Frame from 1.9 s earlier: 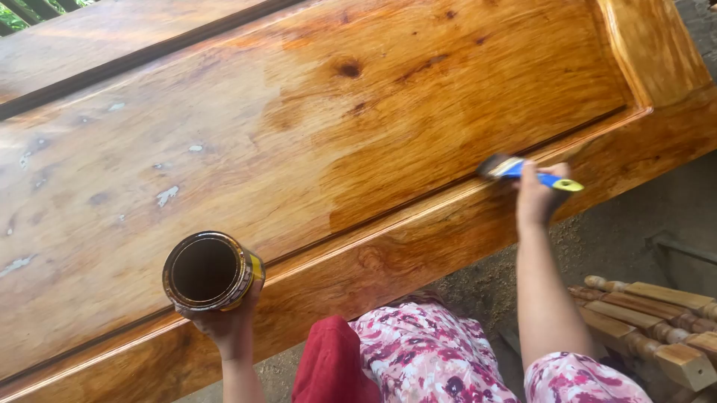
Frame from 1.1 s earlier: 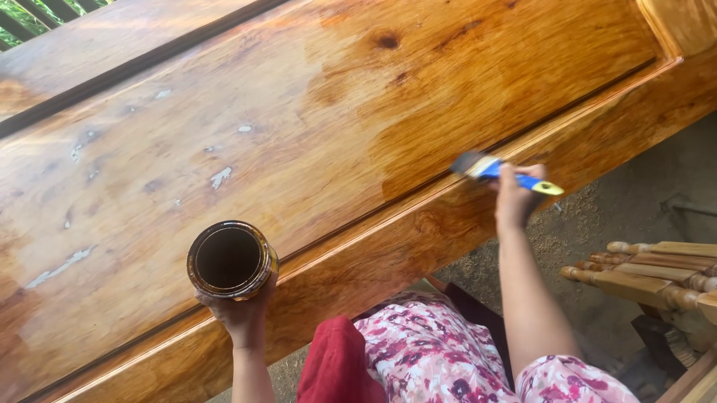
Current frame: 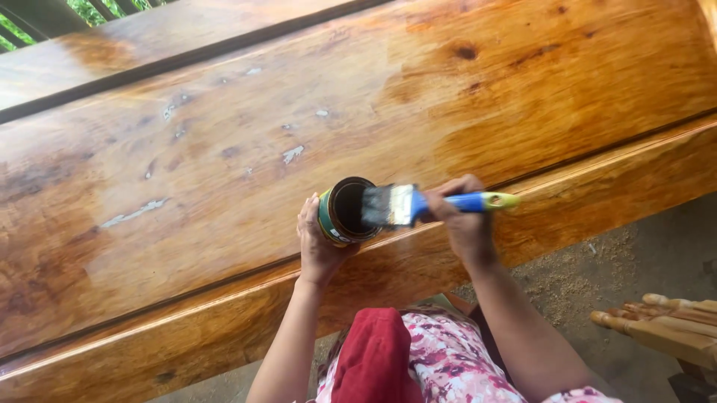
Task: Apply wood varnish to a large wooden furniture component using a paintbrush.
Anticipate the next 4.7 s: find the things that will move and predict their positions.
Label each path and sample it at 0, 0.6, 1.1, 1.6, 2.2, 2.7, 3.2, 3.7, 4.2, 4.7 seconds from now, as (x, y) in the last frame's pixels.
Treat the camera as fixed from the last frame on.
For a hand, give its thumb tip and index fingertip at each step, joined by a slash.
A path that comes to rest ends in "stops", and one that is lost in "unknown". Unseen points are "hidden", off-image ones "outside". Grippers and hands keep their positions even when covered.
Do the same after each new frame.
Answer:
open green and yellow varnish can: (350, 210) (344, 221) (344, 210) (337, 211) (300, 209) (257, 232) (240, 245) (235, 247) (234, 241) (237, 241)
paintbrush with blue and yellow handle: (437, 204) (352, 221) (366, 191) (349, 210) (434, 176) (478, 188) (346, 227) (499, 152) (340, 224) (462, 213)
left hand: (360, 237)/(316, 199) (361, 245)/(315, 208) (354, 234)/(307, 199) (350, 236)/(306, 201) (323, 234)/(259, 210) (292, 252)/(222, 238) (279, 260)/(213, 249) (272, 259)/(206, 250) (274, 254)/(207, 246) (275, 253)/(209, 245)
right hand: (441, 192)/(453, 194) (350, 228)/(341, 215) (358, 200)/(362, 188) (351, 218)/(348, 205) (429, 174)/(438, 168) (475, 182)/(483, 181) (342, 231)/(344, 226) (490, 148)/(494, 148) (334, 226)/(337, 221) (455, 218)/(456, 213)

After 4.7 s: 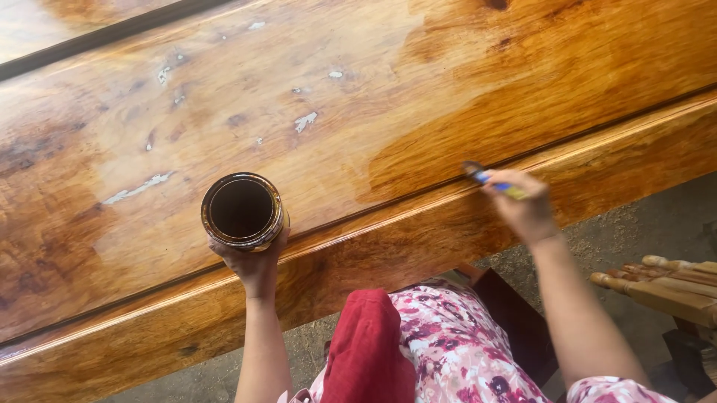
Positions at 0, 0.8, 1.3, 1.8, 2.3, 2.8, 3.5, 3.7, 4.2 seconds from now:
open green and yellow varnish can: (244, 213) (255, 213) (272, 207) (297, 198) (310, 188) (322, 173) (332, 165) (337, 162) (362, 148)
paintbrush with blue and yellow handle: (492, 181) (520, 121) (418, 118) (477, 101) (550, 78) (487, 94) (582, 69) (528, 96) (504, 101)
left hand: (286, 224)/(213, 217) (296, 226)/(227, 215) (312, 226)/(245, 214) (338, 215)/(269, 205) (351, 204)/(281, 194) (362, 190)/(297, 180) (370, 182)/(307, 171) (376, 180)/(311, 165) (391, 171)/(328, 151)
right hand: (483, 187)/(485, 181) (516, 119)/(519, 118) (414, 112)/(416, 114) (459, 107)/(461, 106) (549, 73)/(553, 74) (480, 96)/(484, 89) (576, 71)/(578, 73) (521, 95)/(524, 90) (499, 95)/(499, 95)

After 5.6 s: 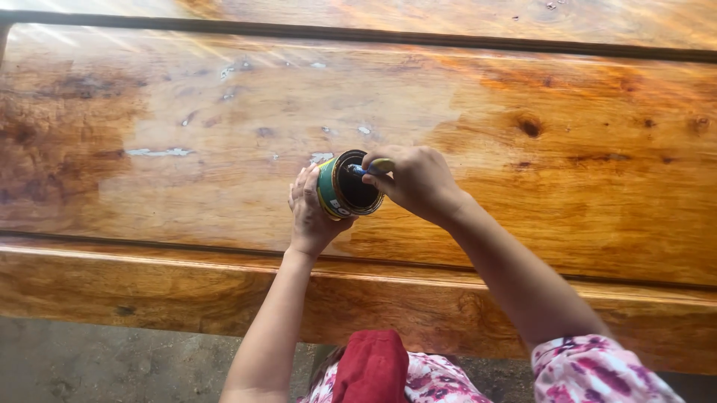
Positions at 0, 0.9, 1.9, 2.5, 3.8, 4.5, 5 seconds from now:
open green and yellow varnish can: (348, 185) (294, 135) (256, 158) (250, 158) (252, 157) (254, 153) (256, 153)
paintbrush with blue and yellow handle: (369, 170) (438, 119) (412, 158) (501, 154) (539, 137) (576, 149) (500, 133)
left hand: (360, 209)/(316, 168) (316, 164)/(258, 127) (293, 179)/(241, 156) (275, 182)/(247, 155) (291, 179)/(246, 154) (291, 173)/(250, 148) (294, 173)/(254, 148)
right hand: (363, 178)/(366, 166) (424, 122)/(429, 118) (407, 157)/(405, 158) (501, 148)/(506, 148) (531, 133)/(537, 131) (576, 145)/(583, 146) (494, 129)/(498, 129)

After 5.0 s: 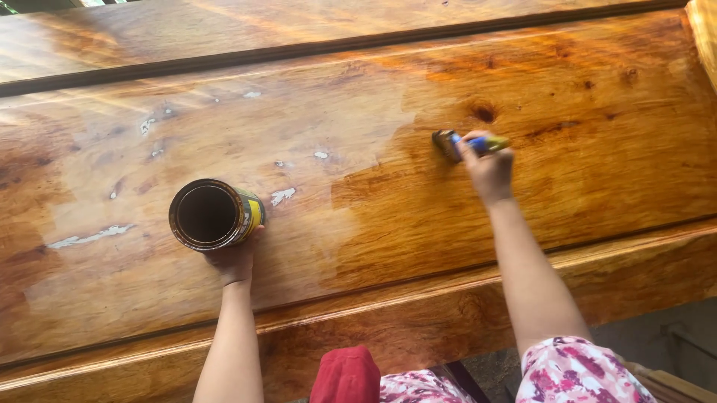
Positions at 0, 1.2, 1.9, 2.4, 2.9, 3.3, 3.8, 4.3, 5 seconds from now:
paintbrush with blue and yellow handle: (467, 144) (518, 120) (528, 136) (582, 115) (608, 125) (579, 137) (499, 150) (540, 149) (416, 187)
left hand: (263, 226)/(211, 209) (265, 223)/(211, 207) (240, 226)/(207, 204) (264, 226)/(212, 205) (269, 226)/(214, 207) (269, 222)/(218, 205) (264, 223)/(209, 206) (251, 232)/(213, 208) (263, 222)/(203, 210)
right hand: (460, 141)/(464, 141) (510, 115)/(515, 115) (521, 133)/(522, 131) (574, 108)/(579, 105) (599, 115)/(605, 115) (568, 132)/(574, 133) (497, 145)/(498, 146) (542, 142)/(546, 140) (413, 182)/(413, 182)

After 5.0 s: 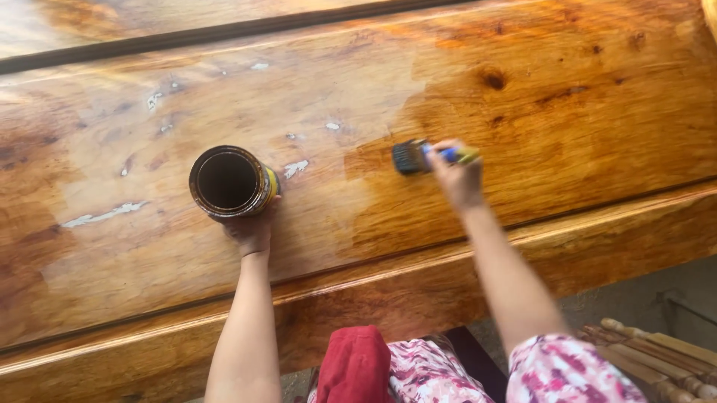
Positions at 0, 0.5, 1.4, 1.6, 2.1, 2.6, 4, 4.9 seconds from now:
open green and yellow varnish can: (233, 184) (239, 176) (251, 211) (252, 208) (248, 195) (250, 184) (218, 174) (213, 174)
paintbrush with blue and yellow handle: (434, 156) (377, 177) (256, 219) (253, 214) (245, 191) (237, 169) (389, 36) (356, 30)
left hand: (280, 197)/(221, 187) (283, 195)/(214, 188) (281, 225)/(211, 208) (281, 225)/(211, 207) (274, 214)/(204, 192) (272, 205)/(202, 185) (260, 192)/(195, 177) (255, 191)/(211, 174)
right hand: (431, 151)/(431, 151) (368, 182)/(370, 176) (244, 227)/(246, 215) (240, 224)/(242, 210) (234, 204)/(240, 192) (231, 179)/(237, 165) (384, 30)/(402, 26) (347, 27)/(351, 19)

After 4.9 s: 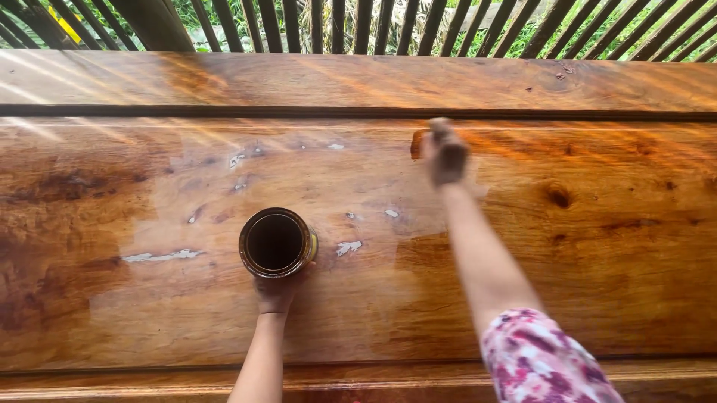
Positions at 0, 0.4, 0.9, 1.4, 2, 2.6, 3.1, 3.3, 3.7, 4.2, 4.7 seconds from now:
paintbrush with blue and yellow handle: (439, 134) (388, 130) (522, 138) (422, 158) (459, 181) (484, 182) (420, 191) (394, 191) (555, 159) (448, 129) (566, 137)
right hand: (431, 131)/(435, 124) (379, 126)/(388, 121) (514, 135)/(517, 133) (422, 152)/(428, 147) (449, 178)/(452, 177) (486, 178)/(491, 174) (413, 194)/(416, 186) (389, 193)/(394, 186) (550, 151)/(557, 151) (438, 129)/(444, 125) (564, 130)/(572, 130)

